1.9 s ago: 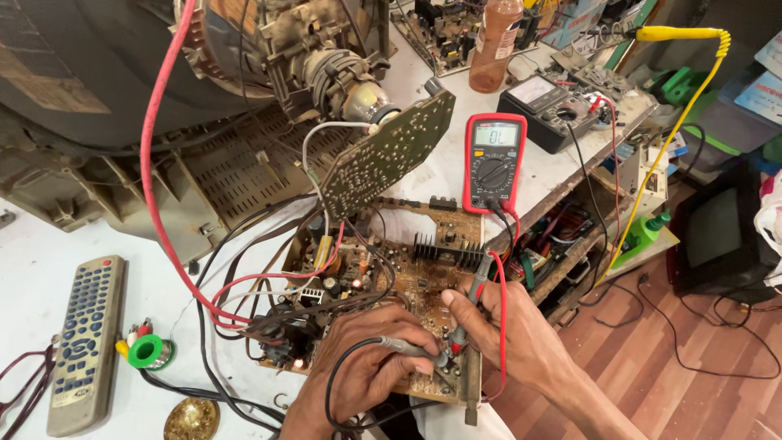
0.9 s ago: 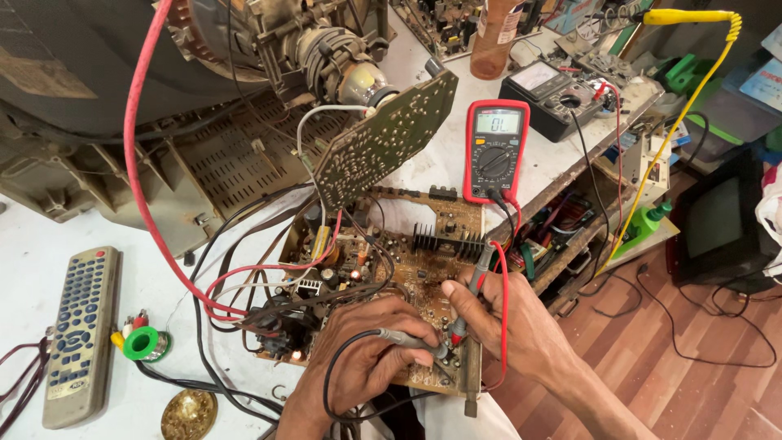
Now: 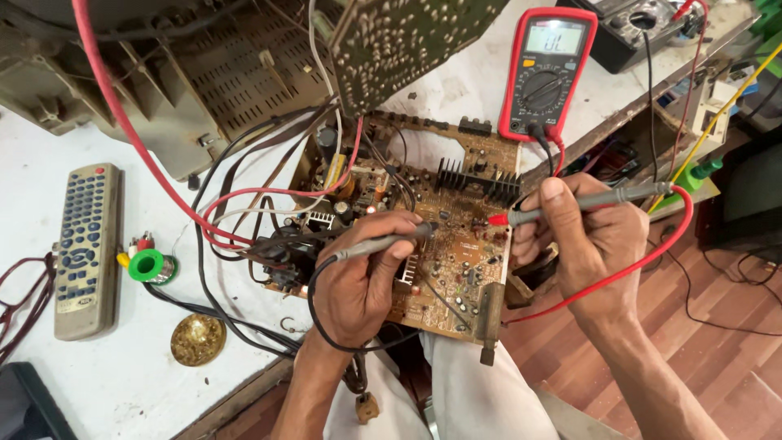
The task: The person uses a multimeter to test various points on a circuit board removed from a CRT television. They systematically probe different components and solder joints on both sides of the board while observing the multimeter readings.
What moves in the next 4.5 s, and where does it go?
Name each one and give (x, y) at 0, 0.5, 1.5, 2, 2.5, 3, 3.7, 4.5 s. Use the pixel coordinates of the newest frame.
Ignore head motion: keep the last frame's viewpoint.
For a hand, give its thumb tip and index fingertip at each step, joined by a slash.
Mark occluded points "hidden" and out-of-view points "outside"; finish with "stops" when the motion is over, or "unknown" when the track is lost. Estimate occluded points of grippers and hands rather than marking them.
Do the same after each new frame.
TV main circuit board: (406, 226) (406, 226) (406, 226) (406, 226) (406, 226) (406, 226) (406, 226) (429, 239)
red-tipped multimeter probe: (574, 203) (559, 209) (549, 225) (580, 222) (579, 223) (548, 237) (561, 247) (604, 198)
black-tipped multimeter probe: (381, 243) (393, 246) (361, 238) (384, 245) (371, 224) (376, 224) (362, 242) (375, 273)
left hand: (410, 240)/(407, 225) (428, 234)/(426, 216) (392, 213)/(384, 189) (414, 224)/(414, 203) (396, 203)/(394, 178) (395, 203)/(392, 175) (395, 219)/(392, 197) (430, 265)/(412, 246)
right hand: (553, 182)/(532, 211) (533, 190)/(516, 210) (525, 204)/(512, 211) (565, 196)/(543, 211) (556, 198)/(544, 207) (523, 215)/(522, 220) (543, 222)/(533, 222) (552, 203)/(567, 179)

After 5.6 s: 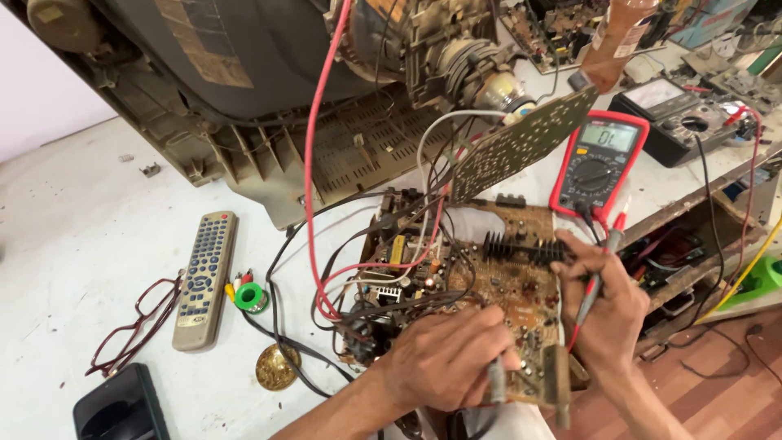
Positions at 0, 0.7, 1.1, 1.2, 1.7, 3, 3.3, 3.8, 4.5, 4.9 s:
TV main circuit board: (458, 287) (464, 275) (482, 270) (485, 273) (467, 277) (481, 331) (479, 311) (451, 306) (442, 274) (440, 272)
red-tipped multimeter probe: (596, 279) (647, 261) (646, 338) (643, 334) (619, 333) (775, 270) (744, 259) (658, 216) (638, 213) (632, 226)
black-tipped multimeter probe: (495, 367) (555, 376) outside outside outside hidden hidden hidden hidden hidden
left hand: (508, 353)/(505, 334) (558, 428)/(563, 400) (427, 427)/(427, 423) (384, 396)/(382, 389) (386, 393)/(381, 376) (229, 297)/(233, 300) (262, 239)/(264, 241) (288, 189)/(296, 193) (325, 121)/(328, 120) (315, 171)/(299, 140)
right hand: (567, 264)/(577, 270) (592, 257)/(597, 242) (585, 368)/(616, 307) (587, 358)/(610, 306) (584, 341)/(593, 307) (712, 248)/(719, 256) (683, 241)/(677, 242) (620, 186)/(619, 214) (613, 176)/(599, 197) (608, 189)/(587, 205)

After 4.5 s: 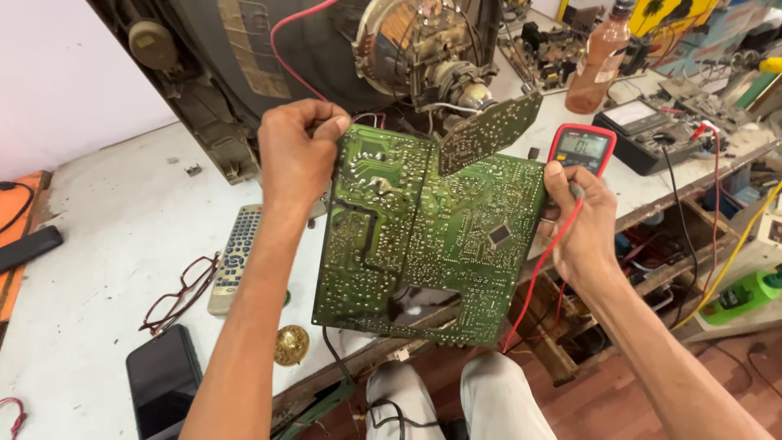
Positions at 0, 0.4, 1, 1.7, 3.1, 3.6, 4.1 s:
TV main circuit board: (428, 238) (426, 234) (422, 244) (422, 244) (422, 244) (422, 244) (400, 250)
red-tipped multimeter probe: (574, 189) (571, 199) (678, 264) (521, 401) (469, 312) (462, 304) (469, 306)
black-tipped multimeter probe: hidden hidden outside outside (297, 202) (269, 203) (231, 152)
left hand: (342, 119)/(343, 119) (334, 151)/(324, 129) outside outside (321, 206)/(320, 185) (302, 197)/(295, 178) (261, 155)/(275, 140)
right hand: (554, 161)/(547, 179) (550, 171)/(539, 186) (682, 230)/(641, 220) outside/(484, 407) (454, 290)/(461, 262) (447, 282)/(451, 266) (456, 291)/(460, 274)

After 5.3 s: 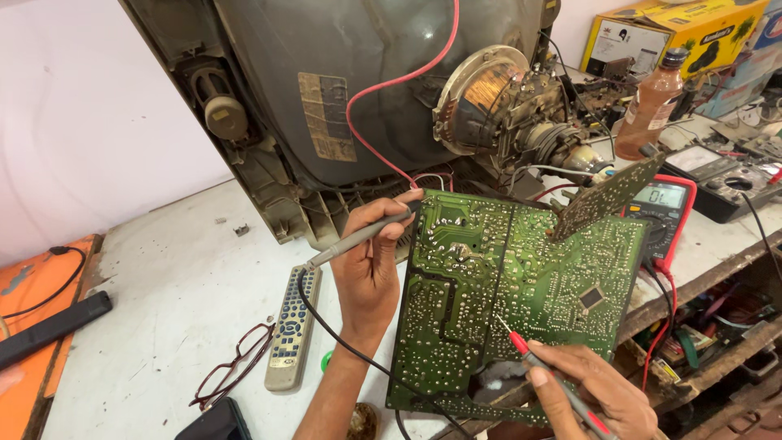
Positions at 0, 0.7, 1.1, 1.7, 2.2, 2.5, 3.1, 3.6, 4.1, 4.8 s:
TV main circuit board: (513, 306) (514, 310) (514, 309) (516, 308) (517, 314) (512, 312) (517, 317) (518, 319) (514, 307) (499, 286)
red-tipped multimeter probe: (562, 387) (570, 387) (575, 386) (573, 375) (579, 375) (575, 372) (574, 359) (644, 361) (640, 349) outside
black-tipped multimeter probe: (363, 235) (379, 242) (381, 243) (397, 253) (390, 248) (388, 246) (355, 241) (351, 244) (355, 243) outside
left hand: (398, 229)/(404, 209) (421, 237)/(426, 220) (419, 239)/(426, 230) (438, 251)/(439, 244) (430, 239)/(428, 220) (430, 237)/(426, 213) (378, 231)/(388, 212) (370, 229)/(382, 214) (383, 233)/(390, 216) (607, 429)/(613, 398)
right hand: (537, 368)/(539, 345) (539, 361)/(542, 346) (540, 359)/(545, 341) (541, 346)/(547, 326) (548, 346)/(553, 325) (547, 347)/(550, 326) (553, 334)/(556, 316) (626, 332)/(628, 317) (628, 343)/(628, 326) outside

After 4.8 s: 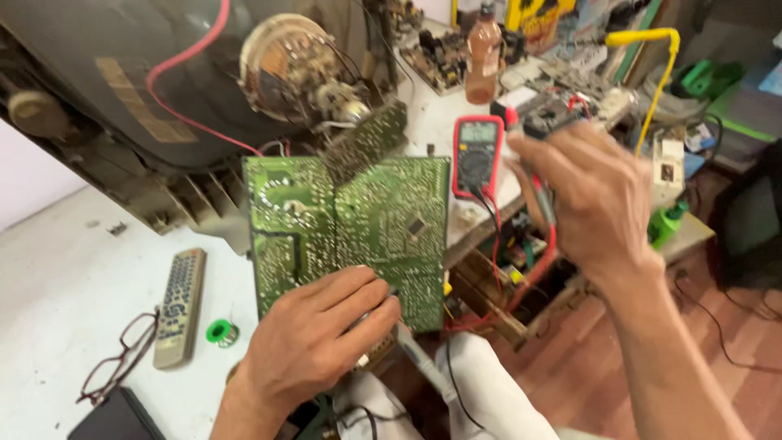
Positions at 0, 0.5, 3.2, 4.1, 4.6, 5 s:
TV main circuit board: (348, 242) (348, 242) (348, 242) (348, 242) (356, 258) (360, 256)
red-tipped multimeter probe: (528, 169) (502, 162) hidden (462, 268) (416, 302) (407, 316)
black-tipped multimeter probe: (413, 346) (537, 198) outside hidden hidden hidden
left hand: (390, 329)/(386, 303) (526, 221)/(499, 207) unknown
right hand: (508, 164)/(514, 146) (510, 177)/(506, 156) outside (461, 272)/(462, 253) (420, 304)/(416, 277) (396, 292)/(392, 275)

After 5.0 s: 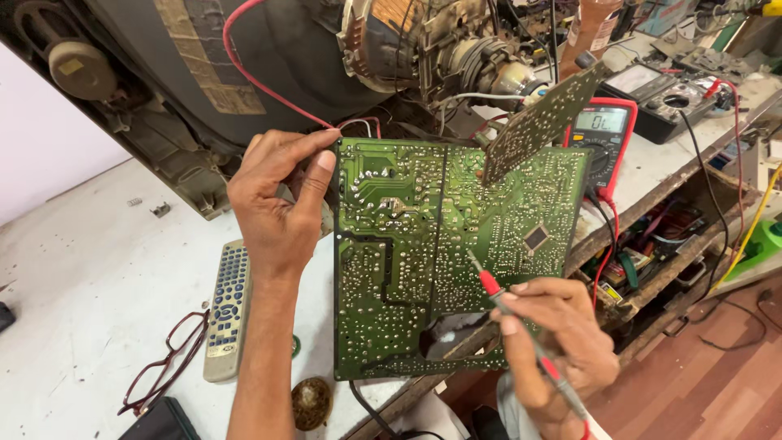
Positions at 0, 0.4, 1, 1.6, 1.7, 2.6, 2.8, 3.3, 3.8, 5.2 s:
TV main circuit board: (452, 257) (447, 256) (448, 256) (446, 258) (431, 265) (442, 263) (444, 262) (439, 259) (438, 259) (445, 256)
red-tipped multimeter probe: (532, 343) (500, 348) (494, 334) (494, 328) (483, 324) (497, 336) (500, 332) (557, 316) (551, 309) (525, 307)
right hand: (512, 310)/(512, 289) (481, 317)/(480, 298) (474, 303)/(472, 287) (476, 299)/(473, 282) (470, 299)/(466, 282) (467, 302)/(472, 284) (469, 302)/(479, 282) (534, 283)/(536, 267) (515, 272)/(526, 265) (482, 264)/(493, 261)

